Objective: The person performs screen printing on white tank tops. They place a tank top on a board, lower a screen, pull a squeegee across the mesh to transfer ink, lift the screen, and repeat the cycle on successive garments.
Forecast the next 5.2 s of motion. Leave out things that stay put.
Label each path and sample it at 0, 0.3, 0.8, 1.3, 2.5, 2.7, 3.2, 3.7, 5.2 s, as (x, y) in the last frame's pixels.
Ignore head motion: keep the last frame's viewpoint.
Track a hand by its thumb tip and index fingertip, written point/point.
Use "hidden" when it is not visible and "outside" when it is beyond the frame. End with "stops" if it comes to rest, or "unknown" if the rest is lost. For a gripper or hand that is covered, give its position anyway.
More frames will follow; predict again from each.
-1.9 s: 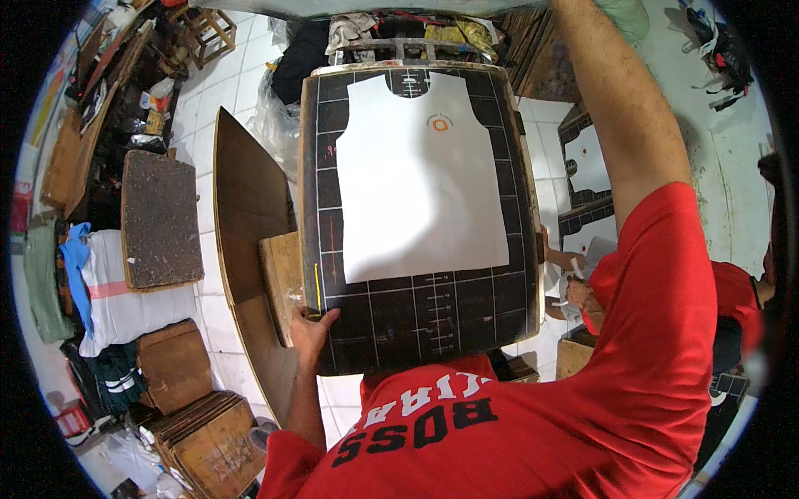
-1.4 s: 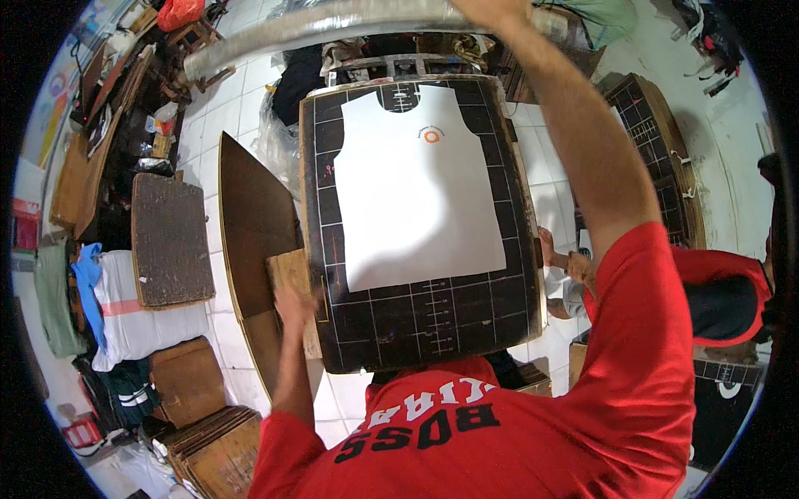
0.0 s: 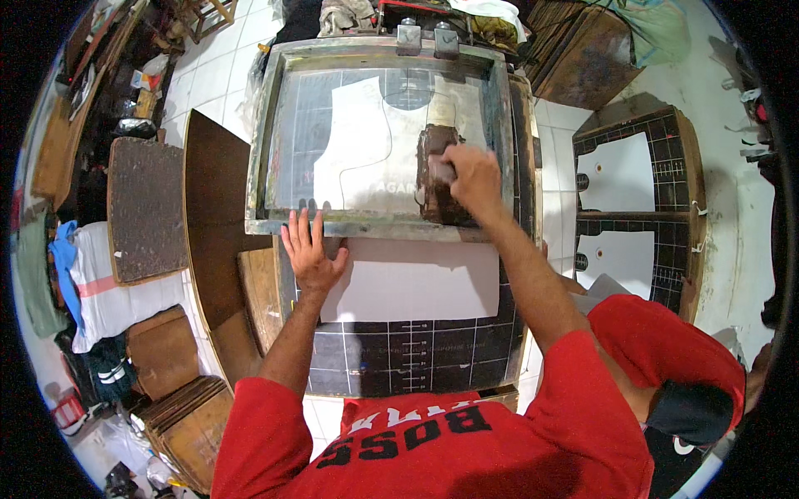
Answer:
metal-framed printing screen: (381, 137) (382, 139) (359, 136) (373, 7) outside outside outside (357, 7) (382, 147)
small ink-stained squeegee: (442, 168) (443, 146) (453, 201) hidden hidden outside hidden hidden (436, 211)
black gridded board with white tank top: hidden hidden hidden (211, 259) (231, 313) (338, 274) (366, 261) (407, 251) (390, 271)
left hand: (341, 248)/(318, 211) (340, 246)/(317, 211) (343, 227)/(317, 201) (193, 230)/(189, 233) (284, 437)/(283, 442) (358, 410)/(366, 398) (266, 356)/(273, 360) (312, 341)/(292, 338) (238, 208)/(263, 199)
right hand: (451, 165)/(450, 155) (451, 143)/(451, 136) (437, 204)/(460, 192) outside/(578, 4) outside outside outside outside (430, 213)/(447, 208)

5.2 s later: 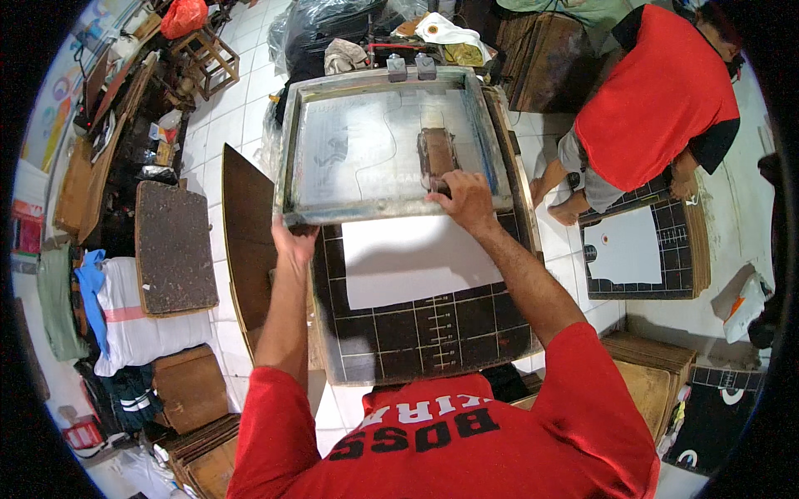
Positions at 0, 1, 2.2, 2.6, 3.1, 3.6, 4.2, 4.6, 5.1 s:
metal-framed printing screen: (390, 143) (387, 153) (362, 144) (379, 82) (396, 37) (363, 39) (346, 51) (360, 52) (365, 59)
small ink-stained squeegee: (439, 185) (436, 157) (452, 179) hidden hidden hidden outside outside hidden
black gridded board with white tank top: hidden hidden hidden (234, 274) (260, 334) (201, 349) (375, 258) (392, 251) (418, 242)
left hand: (275, 209)/(295, 204) (354, 246)/(334, 213) (354, 219)/(340, 206) (232, 271)/(224, 262) (265, 376)/(263, 374) (202, 404)/(195, 402) (421, 391)/(429, 370) (327, 357)/(312, 360) (343, 346)/(324, 352)
right hand: (435, 187)/(447, 181) (446, 159)/(441, 150) (452, 177)/(455, 167) (489, 51)/(510, 42) (498, 1)/outside outside (438, 4)/(459, 0) (447, 10)/outside (443, 1)/(466, 10)

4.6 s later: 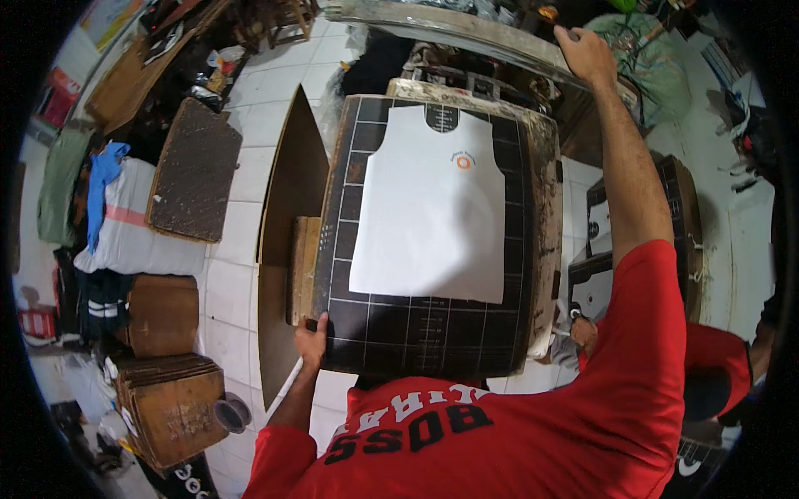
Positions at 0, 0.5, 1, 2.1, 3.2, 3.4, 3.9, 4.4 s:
metal-framed printing screen: (468, 37) (476, 43) (477, 47) (451, 143) (449, 145) (446, 144) (441, 133) (475, 63)
small ink-stained squeegee: (549, 15) hidden hidden (487, 196) (492, 165) (494, 144) (499, 186) hidden
black gridded board with white tank top: (427, 231) (456, 229) (451, 230) stops
left hand: (331, 315)/(311, 316) (352, 309)/(329, 310) (348, 305)/(319, 298) (404, 220)/(388, 183) (397, 222)/(387, 186) (394, 222)/(386, 184) (407, 196)/(396, 174) (267, 161)/(258, 163)
right hand: (555, 31)/(573, 27) (559, 22)/(572, 36) (564, 4)/(571, 16) (498, 198)/(494, 189) (501, 170)/(501, 161) (501, 150)/(499, 140) (489, 185)/(504, 179) (565, 64)/(583, 66)

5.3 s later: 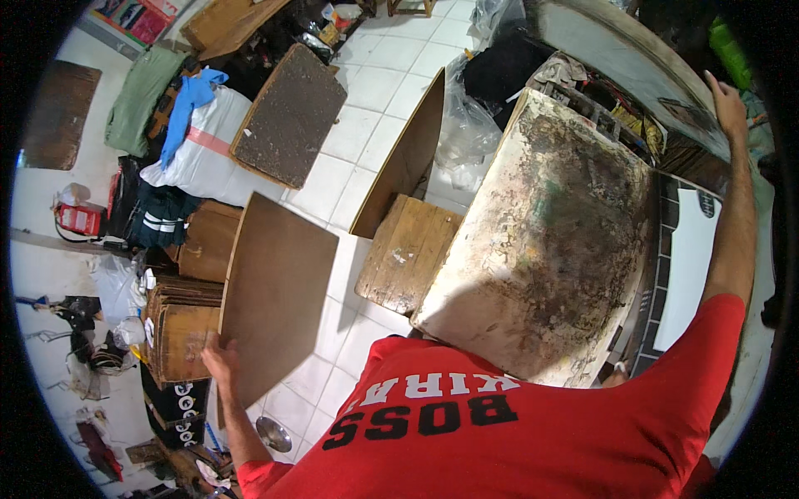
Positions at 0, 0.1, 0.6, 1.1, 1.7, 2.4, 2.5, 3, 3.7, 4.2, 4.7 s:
metal-framed printing screen: (637, 69) (630, 65) (614, 63) (620, 73) (623, 93) (601, 61) (611, 70) (563, 166) (553, 168) stops
small ink-stained squeegee: hidden hidden (699, 92) (689, 77) hidden hidden hidden (581, 225) (579, 214) (582, 219) (576, 232)
black gridded board with white tank top: (275, 299) (262, 265) (465, 247) (529, 247) (537, 255) stops
left hand: (224, 341)/(215, 336) (218, 329)/(208, 323) (391, 350)/(421, 336) (413, 296)/(383, 284) (413, 314)/(391, 300) (412, 302)/(388, 282) (423, 272)/(399, 249) (460, 165)/(451, 169) (486, 229)/(488, 190) stops
right hand: (706, 72)/(717, 80) (701, 71)/(712, 79) (687, 86)/(698, 87) (691, 94)/(702, 95) (694, 76)/(707, 99) (693, 68)/(704, 93) (689, 87)/(697, 108) (573, 227)/(588, 225) (586, 218)/(585, 213) (589, 228)/(592, 218) (585, 236)/(589, 223)

